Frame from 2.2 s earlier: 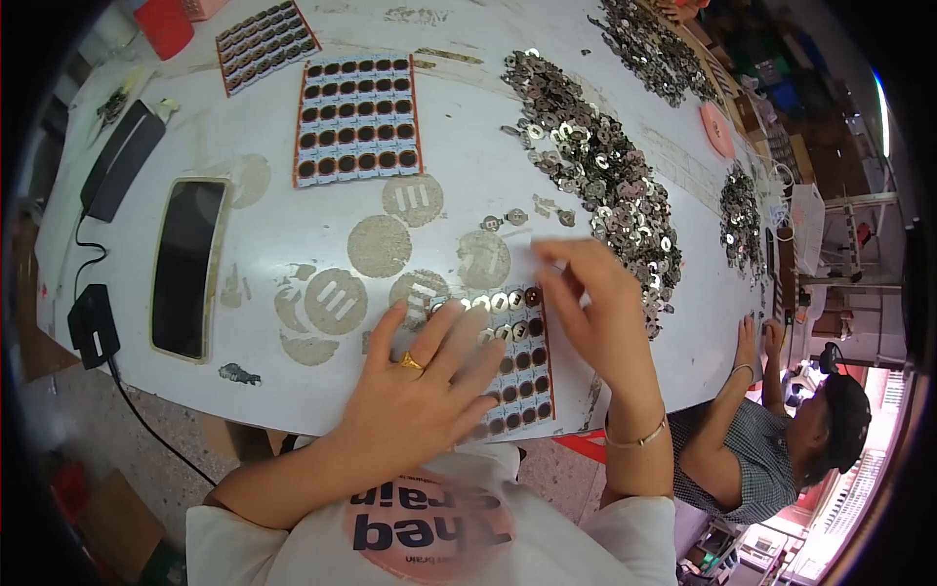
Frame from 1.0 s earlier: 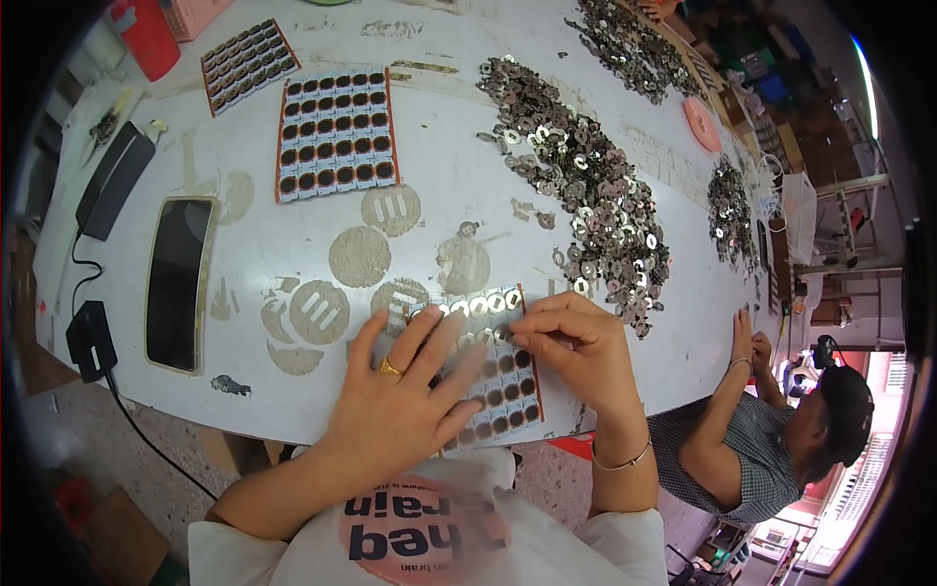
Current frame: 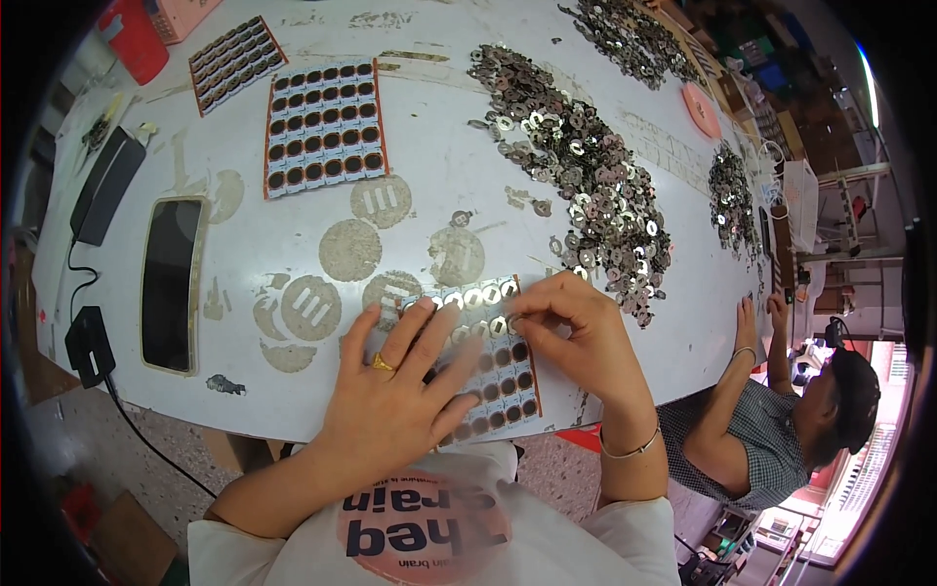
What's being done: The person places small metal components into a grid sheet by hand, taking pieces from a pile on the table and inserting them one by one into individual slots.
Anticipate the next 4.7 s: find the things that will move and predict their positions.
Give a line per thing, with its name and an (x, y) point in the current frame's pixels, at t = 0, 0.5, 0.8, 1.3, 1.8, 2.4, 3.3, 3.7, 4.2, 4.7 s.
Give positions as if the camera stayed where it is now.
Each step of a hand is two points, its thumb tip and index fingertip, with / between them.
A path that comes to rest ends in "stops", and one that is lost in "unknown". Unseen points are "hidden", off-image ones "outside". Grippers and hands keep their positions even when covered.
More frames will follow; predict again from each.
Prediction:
blue grid sheet with metal discs: (476, 359) (476, 359) (476, 359) (476, 359) (476, 359) (476, 359) (485, 347) (488, 342) (488, 342) hidden
small silver metal disc: (514, 322) (513, 322) (514, 318) (517, 310) (519, 301) (519, 301) (519, 301) hidden hidden hidden
small silver metal disc: (460, 220) (460, 220) (456, 259) (449, 330) (443, 335) hidden hidden hidden hidden hidden
small silver metal disc: (540, 208) (540, 208) (540, 208) (540, 208) (540, 208) (540, 208) (541, 202) (497, 312) hidden hidden
left hand: (462, 404)/(468, 350) (460, 401)/(465, 349) (471, 392)/(475, 338) (438, 366)/(431, 318) (431, 379)/(436, 319) (449, 399)/(439, 330) (448, 403)/(443, 361) (461, 421)/(447, 363) (468, 440)/(441, 374) (470, 434)/(443, 371)
right hand: (522, 329)/(513, 310) (527, 323)/(519, 302) (471, 239)/(445, 200) (471, 323)/(461, 310) (488, 359)/(463, 331) (453, 370)/(452, 355) (557, 207)/(547, 187) (511, 338)/(500, 312) (479, 364)/(464, 348) (484, 357)/(478, 332)

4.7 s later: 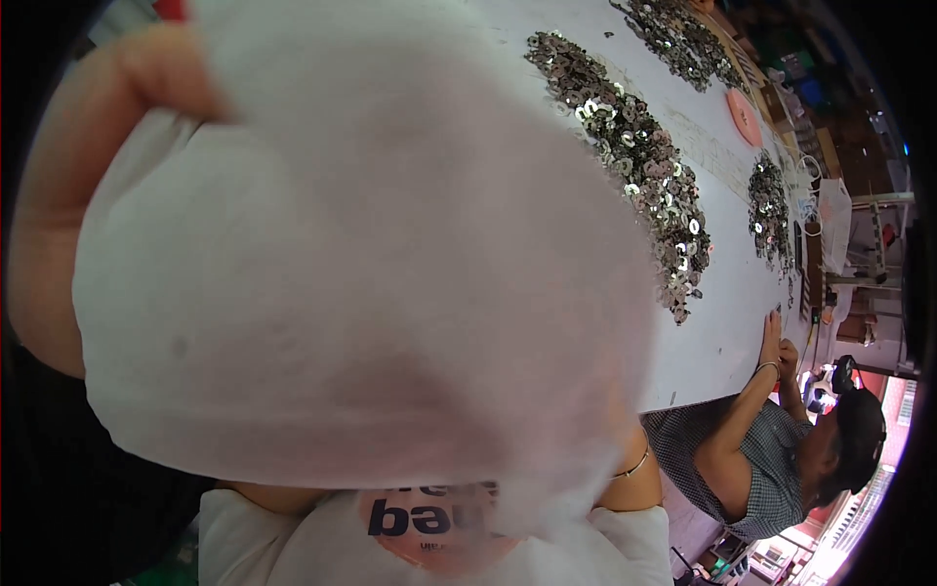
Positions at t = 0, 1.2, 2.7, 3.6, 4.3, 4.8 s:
left hand: (500, 415)/(482, 348) (507, 374)/(506, 326) (496, 401)/(493, 344) (501, 436)/(496, 392) (499, 400)/(498, 356) (528, 401)/(511, 364)
right hand: (523, 338)/(521, 312) (609, 246)/(596, 211) (586, 234)/(578, 215) (612, 202)/(597, 189) (628, 251)/(608, 255) (553, 324)/(553, 322)

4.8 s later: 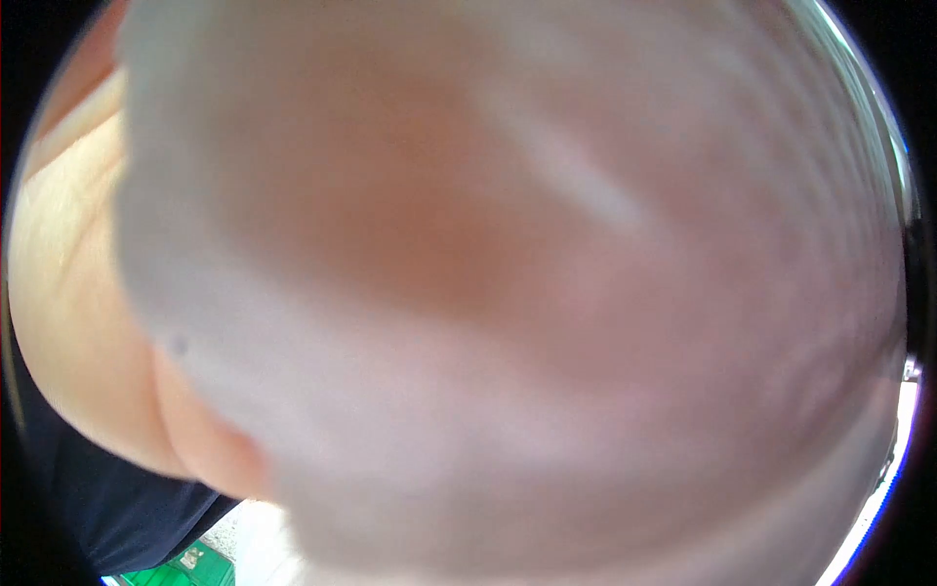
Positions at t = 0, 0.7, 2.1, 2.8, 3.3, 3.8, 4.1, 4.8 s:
small silver metal disc: hidden hidden hidden (573, 358) (599, 352) (573, 336) (572, 333) (562, 342)
left hand: (567, 411)/(549, 377) (529, 444)/(524, 406) (533, 425)/(525, 399) (552, 390)/(543, 361) (557, 393)/(557, 367) (544, 424)/(547, 378) (543, 421)/(546, 378) (534, 416)/(535, 386)
right hand: (584, 342)/(585, 340) (555, 352)/(549, 339) (586, 230)/(574, 212) (591, 350)/(597, 331) (591, 360)/(589, 339) (583, 341)/(576, 330) (575, 344)/(573, 329) (614, 252)/(605, 229)

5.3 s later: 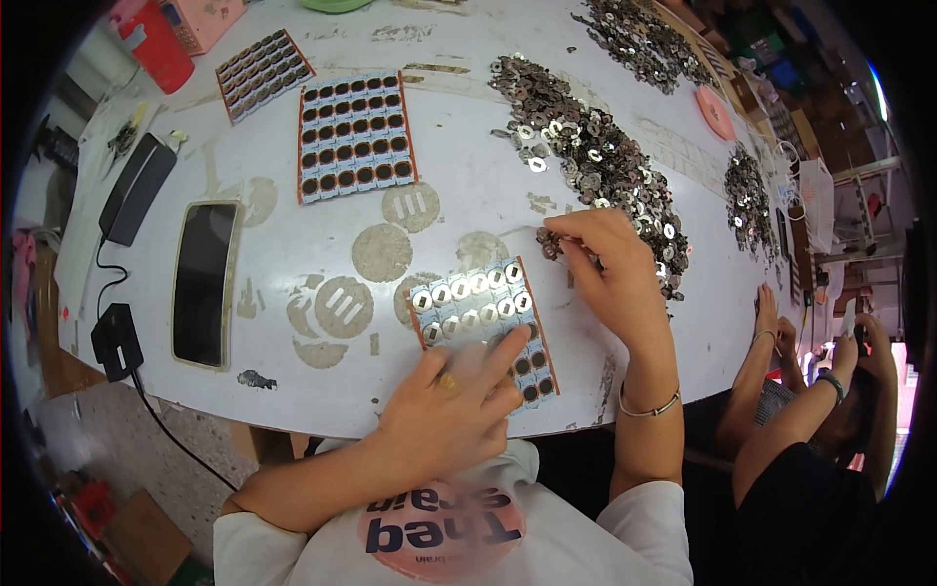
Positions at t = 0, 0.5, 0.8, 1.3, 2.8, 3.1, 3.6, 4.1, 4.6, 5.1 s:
blue grid sheet with metal discs: (482, 341) (480, 343) (471, 350) (473, 348) (476, 347) (469, 344) (479, 328) (477, 323) stops
small silver metal disc: (548, 237) (544, 253) (541, 254) (536, 306) (519, 335) (515, 333) (527, 308) stops
small silver metal disc: hidden hidden hidden (540, 235) (540, 235) (540, 235) (518, 294) (489, 366) (451, 363) (449, 364)
left hand: (490, 421)/(488, 395) (491, 423)/(490, 391) (480, 427)/(485, 392) (486, 431)/(490, 390) (490, 428)/(494, 387) (488, 429)/(491, 392) (494, 413)/(504, 364) (476, 381)/(470, 357) (461, 416)/(440, 340) (463, 419)/(436, 346)
right hand: (569, 248)/(555, 226) (566, 264)/(544, 241) (562, 260)/(543, 235) (543, 317)/(537, 266) (532, 361)/(530, 331) (529, 383)/(512, 340) (567, 257)/(537, 220) (500, 373)/(481, 339) (471, 375)/(459, 356) (467, 378)/(459, 365)

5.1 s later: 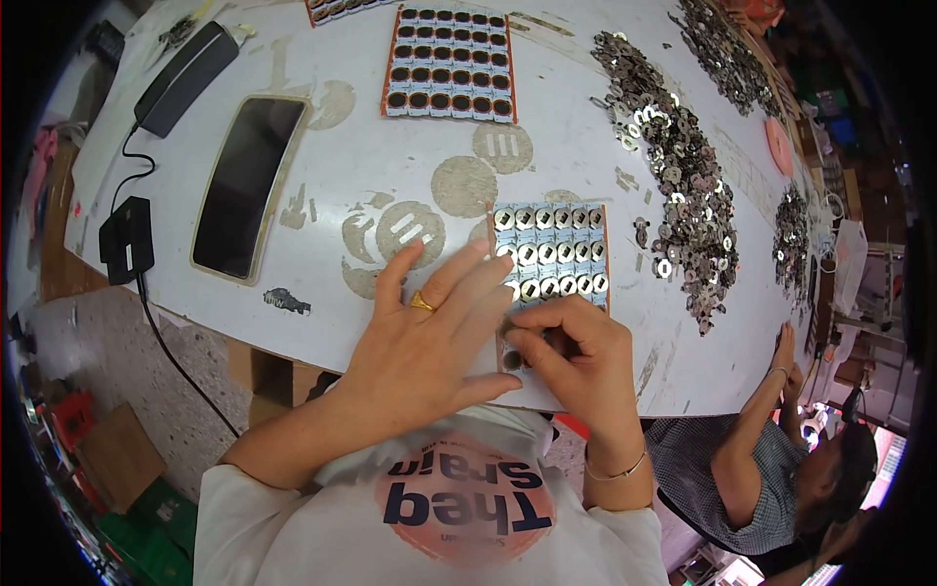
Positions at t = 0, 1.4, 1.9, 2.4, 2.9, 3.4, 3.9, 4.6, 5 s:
small silver metal disc: hidden (619, 285) (563, 327) (597, 303) (537, 317) (535, 318) hidden hidden hidden
small silver metal disc: hidden hidden hidden hidden hidden hidden (578, 328) (558, 318) (558, 317)
left hand: (504, 383)/(498, 300) (533, 361)/(535, 318) (544, 339)/(539, 328) (515, 306)/(516, 305) (501, 373)/(497, 369) (502, 364)/(500, 366) (522, 377)/(528, 345) (509, 384)/(537, 351) (509, 380)/(535, 353)
right hand: (520, 341)/(517, 325) (631, 295)/(636, 262) (556, 348)/(559, 308) (600, 320)/(602, 291) (552, 324)/(549, 308) (540, 335)/(550, 314) (572, 336)/(569, 308) (563, 321)/(564, 307) (561, 332)/(571, 312)

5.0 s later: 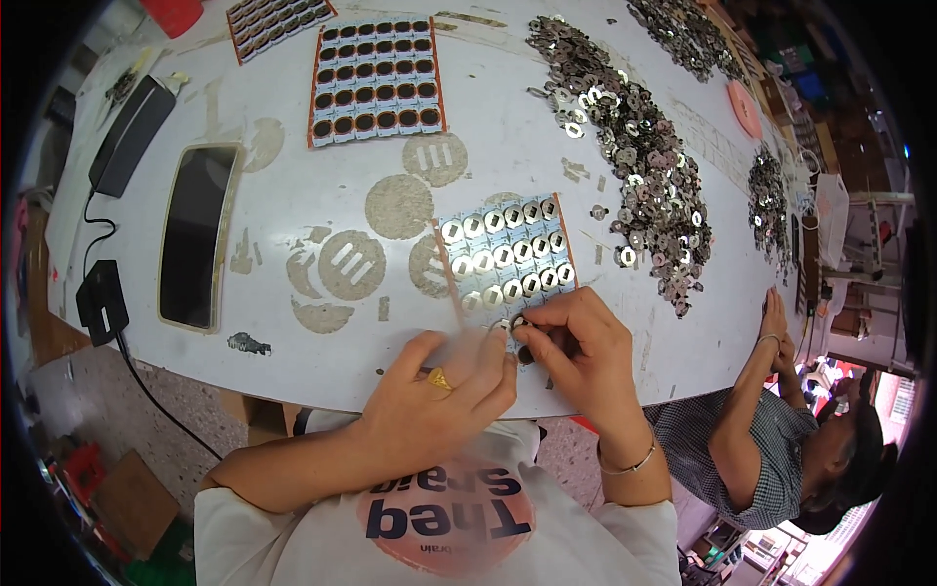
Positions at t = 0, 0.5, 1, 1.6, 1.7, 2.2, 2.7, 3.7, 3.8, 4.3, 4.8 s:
blue grid sheet with metal discs: (511, 280) (507, 281) (494, 281) (498, 280) (499, 280) (504, 281) (502, 281) (507, 231) (507, 231) (498, 240) (498, 241)
small silver metal disc: (599, 212) (599, 212) (525, 333) (519, 321) (517, 323) (528, 315) (537, 312) hidden hidden hidden hidden
small silver metal disc: hidden hidden hidden hidden hidden hidden hidden (538, 261) (544, 283) (541, 271) (541, 271)
left hand: (476, 392)/(498, 362) (479, 391)/(492, 364) (482, 368)/(499, 340) (499, 387)/(505, 359) (497, 390)/(503, 359) (483, 385)/(501, 360) (488, 381)/(501, 357) (525, 292)/(523, 271) (520, 296)/(524, 274) (492, 306)/(519, 278) (485, 313)/(516, 282)
right hand: (524, 337)/(530, 316) (610, 232)/(603, 202) (547, 324)/(534, 299) (535, 327)/(527, 318) (530, 330)/(525, 320) (528, 331)/(536, 311) (553, 307)/(553, 287) (555, 288)/(549, 246) (552, 294)/(539, 255) (551, 275)/(548, 260) (548, 277)/(551, 261)

